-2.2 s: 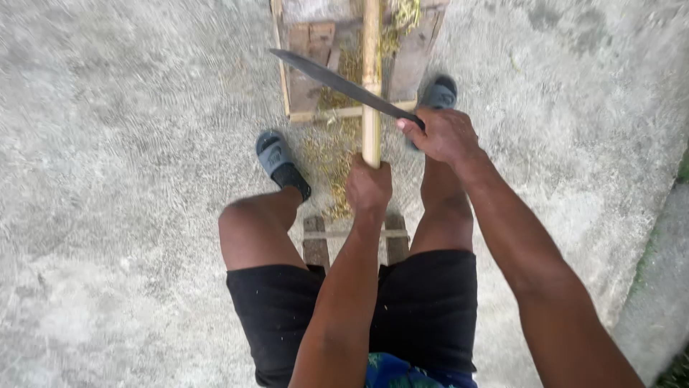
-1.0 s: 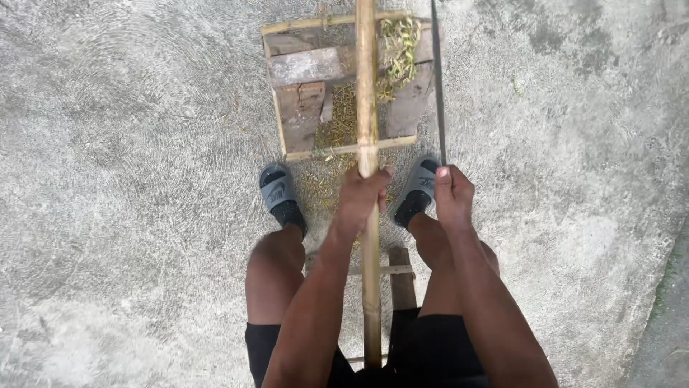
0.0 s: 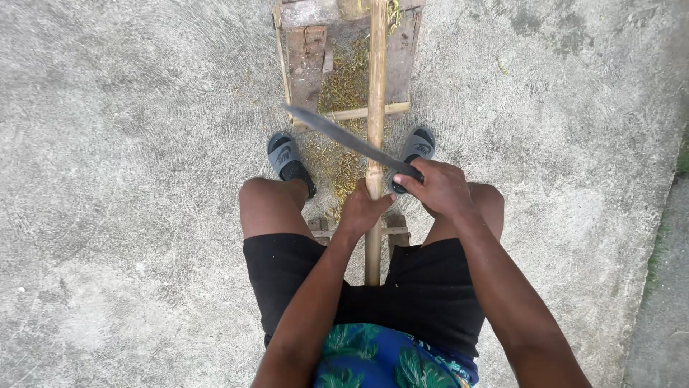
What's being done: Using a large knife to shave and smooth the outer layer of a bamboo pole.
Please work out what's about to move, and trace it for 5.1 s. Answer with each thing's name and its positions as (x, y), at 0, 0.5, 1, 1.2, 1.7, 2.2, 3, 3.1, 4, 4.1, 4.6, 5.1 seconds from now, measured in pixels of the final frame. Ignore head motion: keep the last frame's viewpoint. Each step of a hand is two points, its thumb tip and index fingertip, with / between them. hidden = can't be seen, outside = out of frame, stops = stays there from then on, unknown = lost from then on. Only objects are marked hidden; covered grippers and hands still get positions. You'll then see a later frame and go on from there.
large dark-bladed knife: (361, 145) (372, 166) (362, 145) (361, 129) (360, 134) (354, 207) (355, 177) (358, 202) (356, 178) (356, 174) (357, 178) (356, 162)
bamboo pole: (376, 121) (379, 120) (362, 117) stops
left hand: (392, 195)/(376, 186) (376, 184)/(355, 137) (360, 183)/(331, 127) (353, 168)/(330, 112) (329, 129)/(334, 110) (325, 206)/(319, 201) (317, 174)/(310, 172) (319, 197)/(310, 200) (319, 168)/(308, 172) (319, 170)/(308, 176) (320, 179)/(311, 177) (321, 158)/(308, 163)
right hand: (396, 181)/(412, 180) (400, 188)/(412, 173) (397, 154)/(399, 147) (398, 135)/(395, 130) (396, 144)/(403, 136) (398, 195)/(407, 197) (401, 170)/(412, 174) (403, 184)/(416, 191) (403, 170)/(410, 172) (404, 174)/(411, 175) (404, 173)/(411, 175) (400, 163)/(411, 166)

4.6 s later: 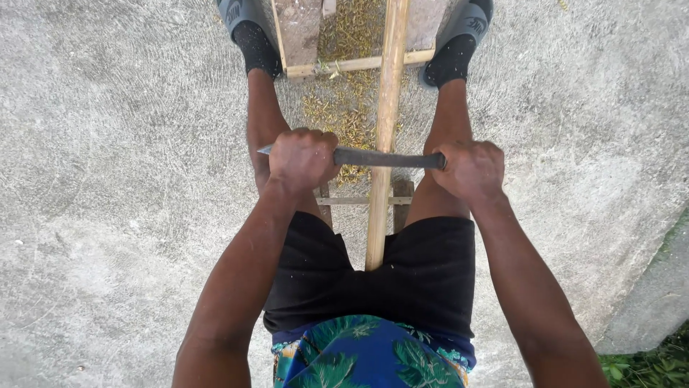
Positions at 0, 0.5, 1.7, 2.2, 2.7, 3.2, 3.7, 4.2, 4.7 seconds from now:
large dark-bladed knife: (377, 158) (377, 139) (399, 3) (384, 159) (393, 42) outside (397, 153) (407, 57) (395, 82)
left hand: (334, 158)/(324, 155) (336, 134)/(321, 138) outside (341, 148)/(332, 152) (351, 25)/(335, 28) outside (353, 145)/(341, 147) (355, 46)/(344, 52) unknown
right hand: (432, 154)/(441, 157) (429, 141)/(442, 145) (471, 18)/(477, 13) (434, 161)/(442, 161) (447, 58)/(461, 60) outside (448, 151)/(460, 154) (465, 66)/(474, 64) unknown

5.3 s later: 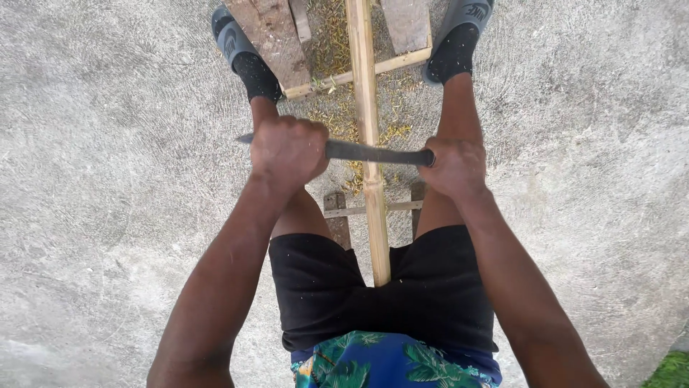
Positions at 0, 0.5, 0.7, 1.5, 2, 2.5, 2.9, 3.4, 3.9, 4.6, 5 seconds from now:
large dark-bladed knife: (361, 152) outside (359, 43) (360, 2) (393, 150) (403, 230) (398, 185) (394, 190) (392, 198) (390, 214) (386, 87)
left hand: (316, 141)/(304, 151) (310, 10)/(304, 2) (311, 38)/(306, 38) outside (352, 148)/(343, 153) (363, 231)/(356, 231) (354, 181)/(344, 182) (346, 191)/(340, 199) (344, 193)/(339, 201) (341, 202)/(337, 205) (330, 96)/(323, 104)
right hand: (419, 152)/(428, 156) (440, 16)/(445, 4) (428, 67)/(440, 61) (423, 37)/(429, 37) (450, 158)/(456, 150) (460, 229)/(464, 226) (454, 181)/(464, 176) (454, 192)/(463, 190) (458, 189)/(467, 188) (452, 197)/(459, 192) (455, 84)/(468, 85)

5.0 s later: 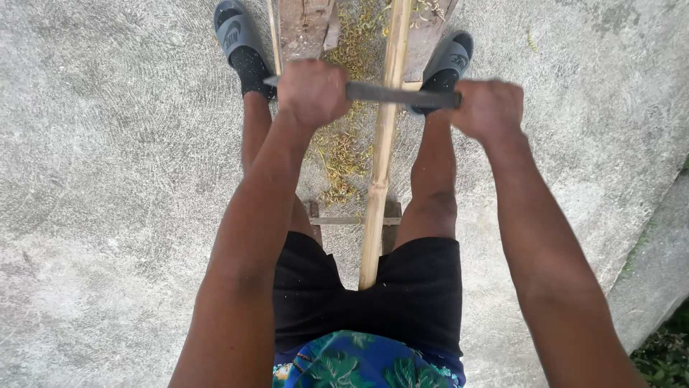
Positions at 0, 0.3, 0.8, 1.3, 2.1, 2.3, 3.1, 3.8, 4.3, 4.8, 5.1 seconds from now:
large dark-bladed knife: (390, 95) (387, 105) (412, 216) (422, 182) (406, 182) (380, 180) (374, 178) (383, 197) (382, 159) (410, 31) (395, 160)
bamboo pole: (388, 112) (388, 112) (388, 112) (405, 104) (404, 108) (402, 106) (402, 107) (406, 120) stops
left hand: (339, 94)/(331, 100) (340, 98)/(331, 104) (379, 227)/(380, 201) (408, 214)/(393, 209) (406, 205)/(397, 211) (405, 200)/(394, 208) (405, 204)/(389, 205) (333, 182)/(309, 188) (326, 135)/(306, 148) (335, 28)/(321, 31) (331, 148)/(321, 162)
right hand: (446, 103)/(457, 106) (446, 111)/(455, 116) (441, 231)/(448, 230) (445, 229)/(458, 230) (438, 226)/(452, 226) (421, 210)/(443, 214) (401, 205)/(425, 208) (441, 194)/(464, 205) (453, 144)/(465, 160) unknown

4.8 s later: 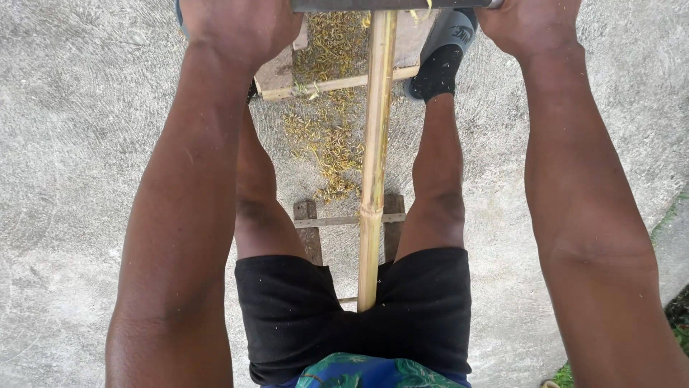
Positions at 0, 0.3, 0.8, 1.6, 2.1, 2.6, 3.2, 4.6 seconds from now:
large dark-bladed knife: (377, 3) (371, 155) (374, 206) (391, 67) (395, 107) (397, 171) (423, 11) (392, 92)
bamboo pole: (378, 119) (378, 119) (378, 119) (378, 119) (378, 119) (378, 119) (378, 119) (375, 76)
left hand: (286, 4)/(270, 9) (297, 146)/(287, 163) (305, 212)/(297, 213) (303, 61)/(292, 84) (320, 122)/(311, 138) (326, 193)/(320, 195) (331, 33)/(325, 37) (382, 189)/(366, 186)

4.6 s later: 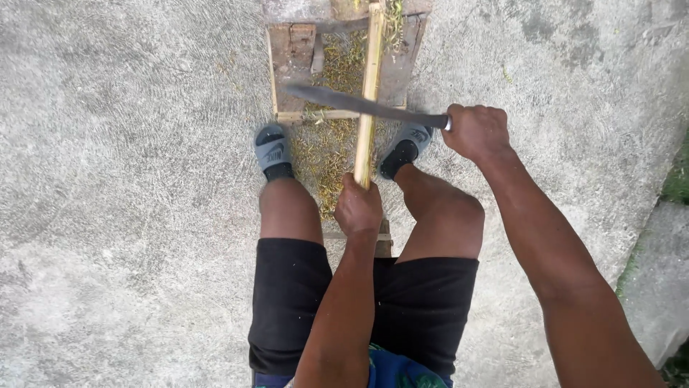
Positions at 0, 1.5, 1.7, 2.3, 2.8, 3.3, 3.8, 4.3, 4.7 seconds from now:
large dark-bladed knife: (382, 111) (347, 126) (353, 130) (354, 110) (344, 89) (370, 75) (393, 65) (377, 66) (341, 89)
right hand: (451, 126)/(459, 122) (400, 162)/(407, 168) (401, 157)/(407, 154) (401, 132)/(405, 134) (401, 114)/(405, 120) (399, 118)/(403, 123) (401, 120)/(405, 123) (398, 113)/(402, 120) (403, 109)/(408, 115)

